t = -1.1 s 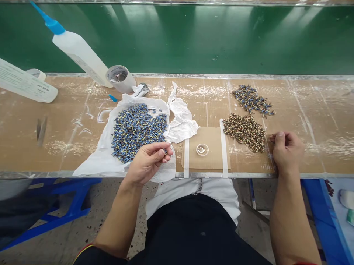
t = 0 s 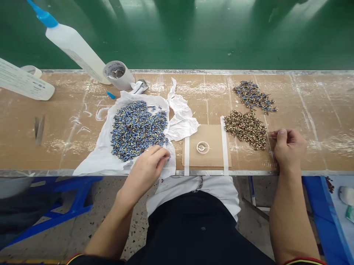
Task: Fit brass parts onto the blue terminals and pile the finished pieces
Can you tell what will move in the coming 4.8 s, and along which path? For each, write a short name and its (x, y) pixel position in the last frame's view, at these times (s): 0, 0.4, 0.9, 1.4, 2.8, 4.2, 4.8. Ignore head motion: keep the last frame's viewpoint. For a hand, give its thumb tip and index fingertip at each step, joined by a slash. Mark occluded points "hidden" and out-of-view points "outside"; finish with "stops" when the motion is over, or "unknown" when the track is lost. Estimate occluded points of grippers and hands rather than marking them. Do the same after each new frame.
small blue terminal: (167, 158) (170, 156) (175, 154) (181, 153) (187, 158) (195, 159) (198, 158)
thin wooden toothpick: (271, 132) (271, 132) (271, 132) (272, 132) (219, 150) (210, 147) (205, 155)
left hand: (165, 156)/(168, 159) (164, 157)/(170, 161) (172, 155)/(171, 158) (177, 153)/(179, 157) (186, 152)/(189, 153) (194, 159)/(196, 158) (196, 160)/(200, 160)
right hand: (281, 131)/(274, 135) (281, 131)/(274, 135) (282, 131)/(274, 135) (281, 131)/(274, 135) (229, 153)/(227, 152) (218, 146)/(215, 147) (214, 155)/(212, 154)

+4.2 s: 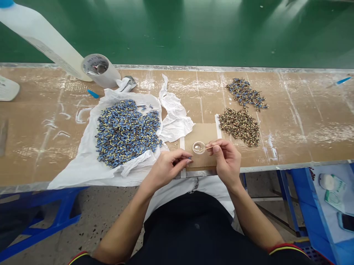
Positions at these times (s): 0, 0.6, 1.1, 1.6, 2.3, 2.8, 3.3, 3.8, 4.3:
small blue terminal: (191, 160) (195, 160) (194, 160) (194, 162) (191, 159) (188, 157) (188, 157) (197, 159) (201, 161)
small brass part: hidden hidden hidden hidden hidden hidden (243, 109) (228, 143) (206, 158)
thin wooden toothpick: (207, 148) (202, 157) (201, 157) (204, 154) (251, 108) hidden hidden hidden hidden
left hand: (190, 161)/(192, 160) (193, 162)/(197, 161) (192, 162)/(197, 162) (191, 162)/(196, 161) (187, 159)/(192, 160) (186, 157)/(190, 158) (187, 157)/(190, 158) (196, 161)/(201, 160) (199, 162)/(204, 162)
right hand: (215, 146)/(212, 147) (211, 155)/(209, 155) (208, 158)/(206, 157) (212, 154)/(209, 153) (254, 113)/(251, 112) (248, 105)/(242, 108) (247, 111)/(243, 112) (231, 146)/(229, 142) (210, 162)/(209, 159)

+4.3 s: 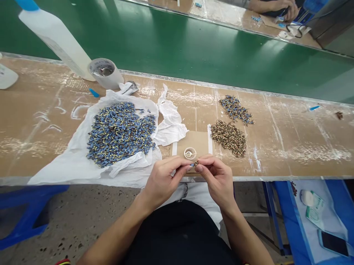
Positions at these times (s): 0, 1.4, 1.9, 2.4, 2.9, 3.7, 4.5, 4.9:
small blue terminal: (191, 166) (192, 176) (190, 174) (190, 173) (195, 178) (191, 182) stops
small brass part: (196, 163) (194, 174) (193, 172) (194, 172) (197, 176) (192, 179) stops
left hand: (189, 166)/(194, 167) (185, 174)/(187, 181) (188, 177)/(195, 173) (188, 176)/(187, 184) (193, 180)/(191, 192) (189, 184)/(188, 195) (191, 189)/(188, 202) (189, 190)/(183, 203)
right hand: (199, 167)/(198, 164) (195, 177)/(199, 181) (196, 175)/(198, 176) (198, 173)/(195, 177) (198, 175)/(196, 188) (194, 180)/(195, 192) (192, 185)/(196, 196) (191, 186)/(198, 196)

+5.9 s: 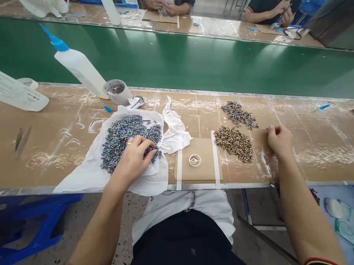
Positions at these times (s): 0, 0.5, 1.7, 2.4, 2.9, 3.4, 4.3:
small blue terminal: (234, 149) (260, 123) stops
small brass part: (247, 139) (262, 125) stops
small blue terminal: hidden hidden (148, 147) (179, 168) (182, 169) (181, 167) (186, 169)
thin wooden toothpick: (264, 129) (265, 125) (266, 129) (201, 160) (194, 160) (196, 159) (199, 159)
left hand: (153, 150)/(154, 148) (158, 150)/(155, 150) (150, 147)/(147, 147) (181, 168)/(179, 167) (184, 170)/(184, 169) (180, 166)/(183, 167) (185, 170)/(189, 170)
right hand: (270, 128)/(271, 133) (271, 124)/(270, 127) (273, 130)/(269, 132) (208, 163)/(207, 158) (199, 161)/(197, 162) (202, 161)/(200, 161) (205, 157)/(202, 159)

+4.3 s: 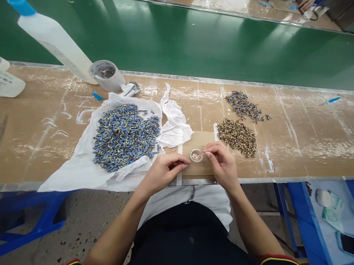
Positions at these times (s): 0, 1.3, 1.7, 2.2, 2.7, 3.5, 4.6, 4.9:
thin wooden toothpick: (201, 155) (195, 167) (194, 165) (193, 165) (204, 156) hidden hidden hidden
right hand: (207, 153)/(205, 155) (203, 170)/(200, 170) (200, 167)/(195, 168) (199, 166)/(195, 167) (212, 156)/(209, 157) (237, 151)/(233, 149) (232, 153)/(231, 153) (234, 157)/(231, 155)

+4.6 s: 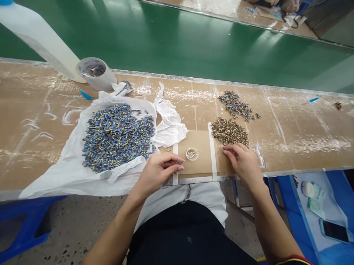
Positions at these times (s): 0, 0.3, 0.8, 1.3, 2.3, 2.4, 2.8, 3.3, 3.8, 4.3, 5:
small blue terminal: (182, 166) (183, 165) (195, 169) (196, 169) (195, 174) (196, 174) (192, 172) (193, 174) (197, 176) (198, 181) (194, 177)
small brass part: (223, 148) (223, 152) (206, 165) (200, 168) (198, 172) (199, 171) (197, 169) (197, 172) (200, 173) (200, 179) (195, 174)
left hand: (184, 167)/(184, 165) (185, 167)/(187, 164) (194, 171)/(199, 170) (195, 170)/(201, 170) (190, 173)/(193, 177) (191, 173)/(193, 178) (192, 175)/(198, 169) (190, 177)/(189, 184) (196, 179)/(190, 189) (191, 183)/(191, 196) (193, 181)/(192, 193)
right hand: (226, 151)/(225, 151) (228, 155)/(225, 153) (206, 167)/(206, 165) (202, 169)/(202, 167) (200, 175)/(203, 178) (199, 175)/(203, 179) (199, 173)/(200, 176) (200, 175)/(198, 173) (204, 175)/(201, 187) (202, 180)/(199, 192) (198, 176)/(196, 190)

